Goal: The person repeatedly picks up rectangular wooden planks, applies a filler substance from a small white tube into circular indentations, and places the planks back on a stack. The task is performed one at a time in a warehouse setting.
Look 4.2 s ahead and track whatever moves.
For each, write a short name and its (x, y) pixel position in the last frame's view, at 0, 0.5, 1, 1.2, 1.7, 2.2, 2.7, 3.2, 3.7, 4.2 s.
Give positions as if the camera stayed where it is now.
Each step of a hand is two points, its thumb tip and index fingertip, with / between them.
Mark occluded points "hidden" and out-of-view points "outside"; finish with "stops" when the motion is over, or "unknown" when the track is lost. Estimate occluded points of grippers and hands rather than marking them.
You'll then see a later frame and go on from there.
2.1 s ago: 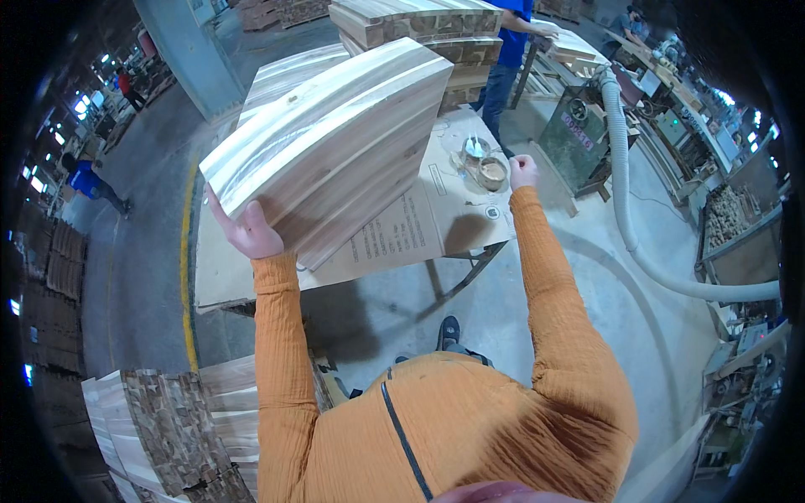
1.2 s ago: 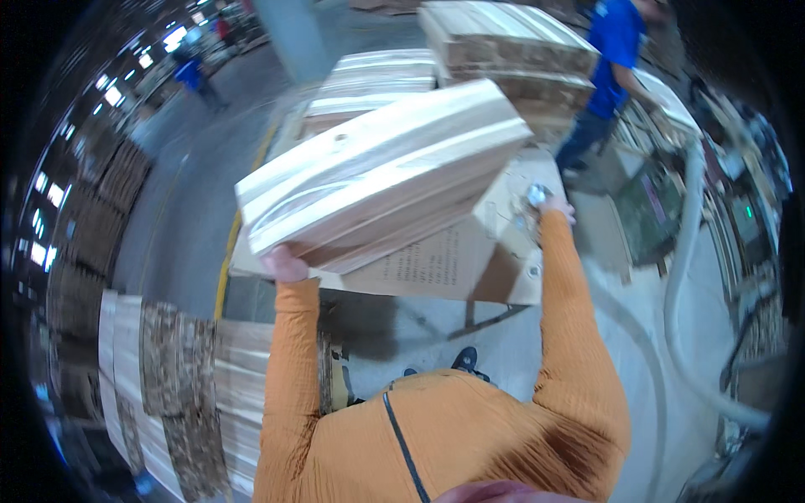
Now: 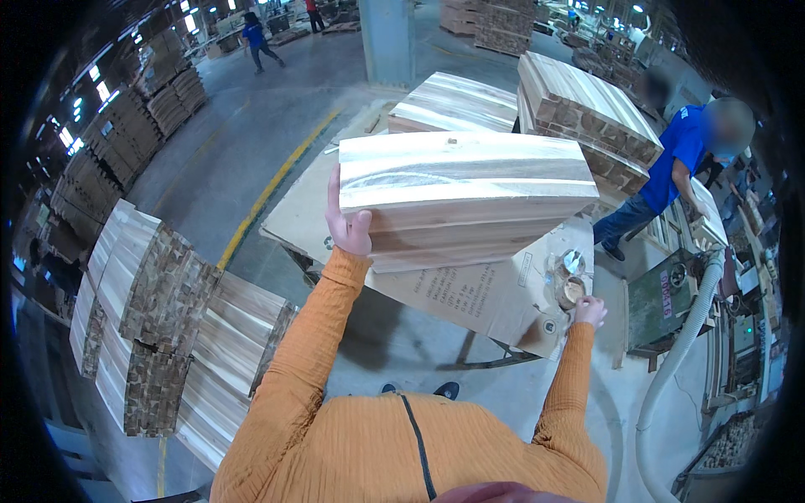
bunch of wooden planks: (463, 201) (459, 202) (467, 202) (456, 204) (434, 202) (426, 204) (427, 201) (430, 201) (445, 199) (453, 202)
left hand: (368, 210)/(339, 163) (364, 208)/(338, 161) (376, 204)/(351, 157) (376, 203)/(346, 156) (395, 202)/(353, 149) (395, 200)/(357, 151) (396, 204)/(358, 151) (397, 206)/(358, 153) (401, 200)/(359, 151) (406, 200)/(362, 152)
right hand: (580, 297)/(583, 299) (571, 297)/(579, 296) (610, 255)/(609, 258) (598, 190)/(601, 188) (436, 179)/(436, 173) (434, 207)/(436, 181) (413, 209)/(421, 182) (408, 212)/(430, 184) (367, 220)/(384, 179) (350, 221)/(361, 182)

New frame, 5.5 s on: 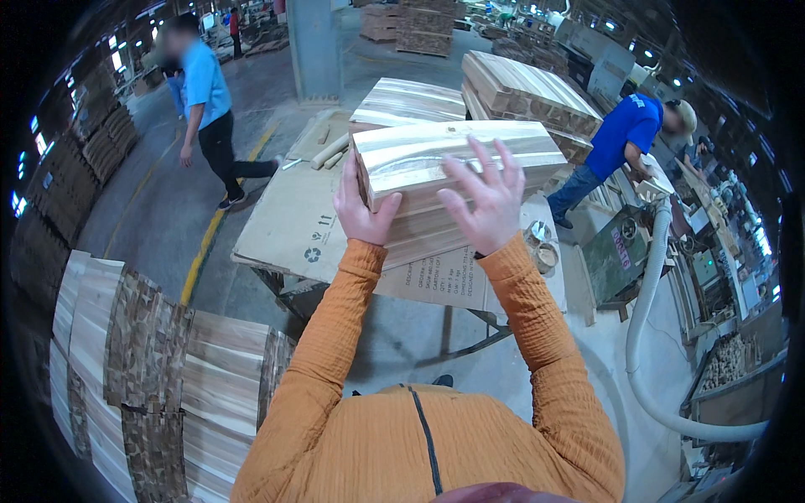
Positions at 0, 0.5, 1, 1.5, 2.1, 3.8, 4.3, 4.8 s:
bunch of wooden planks: (440, 189) (452, 174) (423, 177) (448, 178) (440, 184) (436, 190) stops
small white glue bottle with nozzle: (540, 231) (540, 231) (540, 231) (577, 198) (455, 118) (428, 152) (431, 149) (434, 150)
left hand: (404, 192)/(354, 150) (371, 179)/(336, 149) (316, 187)/(307, 173) (380, 173)/(342, 143) (400, 176)/(350, 142) (404, 190)/(353, 150) (404, 189)/(353, 149) unknown
right hand: (443, 193)/(451, 160) (575, 221)/(573, 233) (530, 240)/(542, 240) (576, 194)/(576, 196) (462, 114)/(455, 113) (433, 142)/(433, 150) stops

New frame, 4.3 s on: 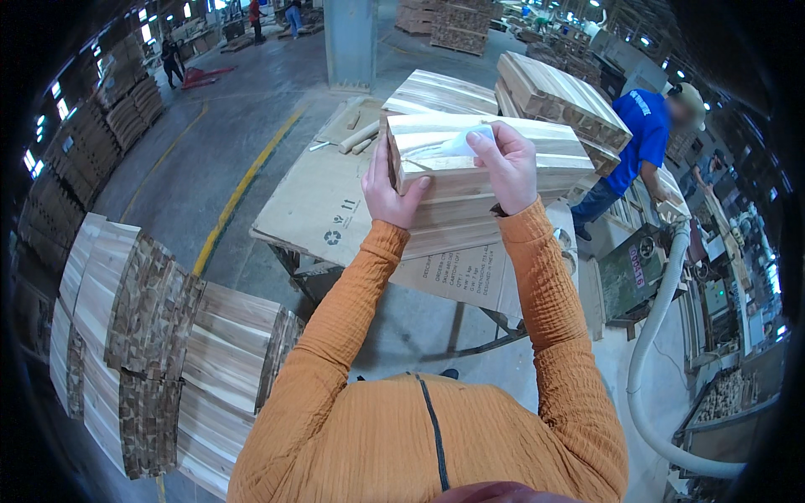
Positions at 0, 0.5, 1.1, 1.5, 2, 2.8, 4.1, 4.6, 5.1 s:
small white glue bottle with nozzle: (470, 140) (472, 141) (480, 142) (486, 142) (493, 144) (512, 144) (525, 147) (535, 150) (539, 155)
right hand: (472, 134)/(470, 141) (473, 136)/(471, 141) (481, 135)/(479, 142) (488, 134)/(486, 144) (494, 135)/(493, 148) (514, 135)/(511, 145) (528, 137)/(522, 143) (537, 138)/(530, 146) (541, 144)/(535, 151)

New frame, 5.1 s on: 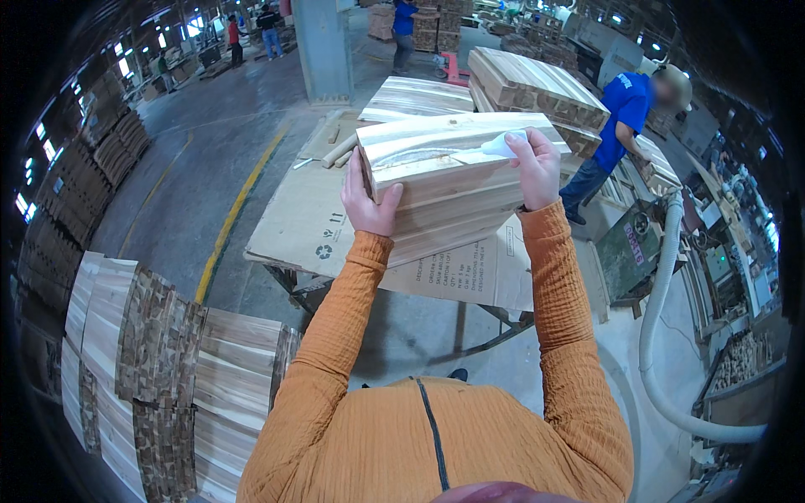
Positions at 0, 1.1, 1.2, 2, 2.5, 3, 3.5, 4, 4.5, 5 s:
bunch of wooden planks: (450, 184) (443, 179) (442, 179) (439, 174) (439, 176) (436, 175) (439, 173) (435, 174) stops
small white glue bottle with nozzle: (506, 145) (487, 118) (477, 124) (457, 105) (465, 63) (483, 66) (479, 63) (463, 120) (452, 121) (434, 121)
left hand: (403, 184)/(356, 149) (393, 155)/(354, 134) (394, 154)/(354, 133) (397, 153)/(355, 130) (392, 155)/(353, 132) (383, 155)/(349, 132) (387, 156)/(353, 132) (388, 157)/(351, 134) (393, 158)/(353, 133) (396, 158)/(355, 133)
right hand: (509, 133)/(505, 141) (481, 120)/(476, 122) (475, 125)/(471, 126) (451, 113)/(449, 114) (458, 66)/(458, 70) (484, 63)/(473, 71) (479, 67)/(472, 71) (459, 128)/(453, 115) (448, 128)/(446, 121) (430, 132)/(429, 111)

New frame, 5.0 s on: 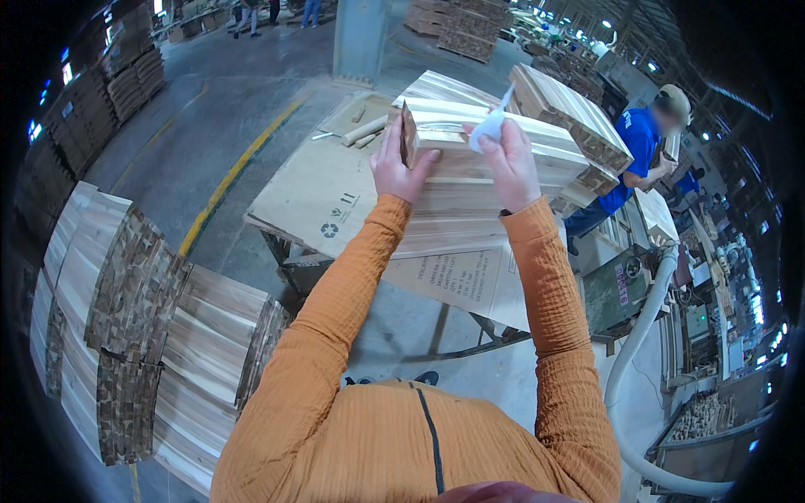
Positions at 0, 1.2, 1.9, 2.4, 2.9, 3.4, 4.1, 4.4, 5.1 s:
bunch of wooden planks: (468, 176) (467, 175) (463, 177) (468, 178) (476, 179) (495, 214) (499, 203) (487, 182) (454, 170)
small white glue bottle with nozzle: (489, 128) (478, 128) (462, 131) (479, 133) (514, 145) (577, 153) (632, 231) (588, 308) (557, 301)
left hand: (438, 154)/(400, 118) (440, 153)/(400, 118) (443, 155)/(401, 119) (443, 154)/(402, 120) (438, 156)/(400, 120) (451, 234)/(406, 167) (430, 225)/(389, 164) (407, 162)/(385, 132) (352, 148)/(342, 132)
right hand: (484, 139)/(485, 117) (470, 139)/(472, 115) (454, 142)/(454, 128) (471, 146)/(469, 127) (507, 156)/(509, 138) (573, 155)/(567, 150) (621, 230)/(619, 223) (579, 309)/(579, 311) (552, 312)/(556, 307)

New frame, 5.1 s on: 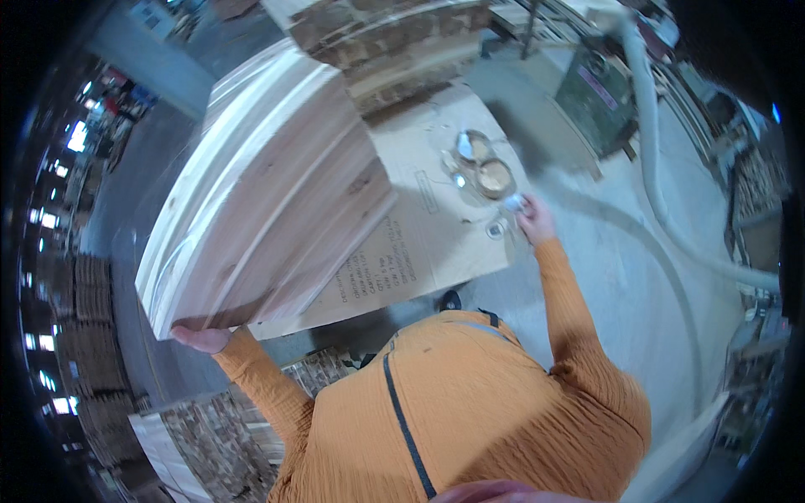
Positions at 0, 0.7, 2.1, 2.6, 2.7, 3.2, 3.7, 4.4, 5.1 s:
bunch of wooden planks: (270, 195) (281, 205) (310, 87) (442, 65) (456, 69) (415, 81) (374, 43) outside outside
left hand: (172, 332)/(166, 300) (291, 321)/(291, 316) (276, 248)/(250, 214) (377, 238)/(313, 160) (382, 241)/(320, 161) (342, 208)/(309, 161) (289, 108)/(311, 101) (278, 6)/(302, 8) (222, 121)/(206, 123)
right hand: (520, 209)/(523, 200) (372, 117)/(354, 93) (504, 111)/(480, 90) (554, 143)/(526, 112) (560, 149)/(533, 118) (572, 152)/(545, 121) (539, 75)/(534, 63) (436, 5)/outside (326, 112)/(340, 105)

